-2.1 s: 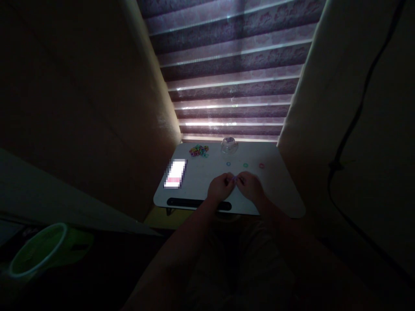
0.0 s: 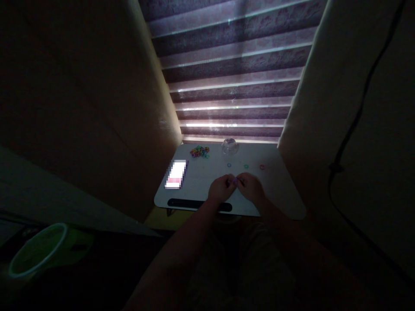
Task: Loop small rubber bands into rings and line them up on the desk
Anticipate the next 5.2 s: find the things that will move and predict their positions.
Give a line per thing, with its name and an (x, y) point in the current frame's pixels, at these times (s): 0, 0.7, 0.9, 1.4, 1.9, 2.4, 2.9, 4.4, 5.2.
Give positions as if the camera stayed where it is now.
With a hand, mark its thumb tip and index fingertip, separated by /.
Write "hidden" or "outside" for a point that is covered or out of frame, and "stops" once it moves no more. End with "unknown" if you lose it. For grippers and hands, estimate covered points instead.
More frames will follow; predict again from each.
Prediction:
purple rubber band: (235, 181) (236, 178) (236, 179) (236, 178) (235, 178) (235, 178) (235, 178) (230, 171) hidden
left hand: (236, 182)/(233, 184) (235, 182)/(235, 181) (234, 182)/(235, 181) (234, 182)/(235, 181) (233, 180)/(233, 179) (234, 181)/(232, 181) (234, 182)/(234, 181) (230, 178)/(231, 171) (232, 185)/(234, 174)

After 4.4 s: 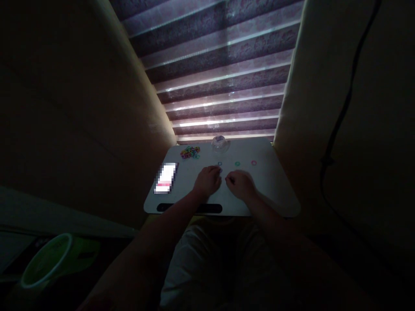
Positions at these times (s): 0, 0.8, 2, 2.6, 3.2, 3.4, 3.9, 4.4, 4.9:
orange rubber band: hidden hidden hidden hidden hidden hidden hidden (195, 153) (229, 182)
left hand: (220, 178)/(221, 170) (223, 184)/(224, 173) (203, 163)/(195, 157) (202, 163)/(196, 159) (200, 162)/(194, 156) (202, 161)/(197, 154) (206, 154)/(199, 153) (196, 157)/(197, 155) (228, 183)/(228, 178)

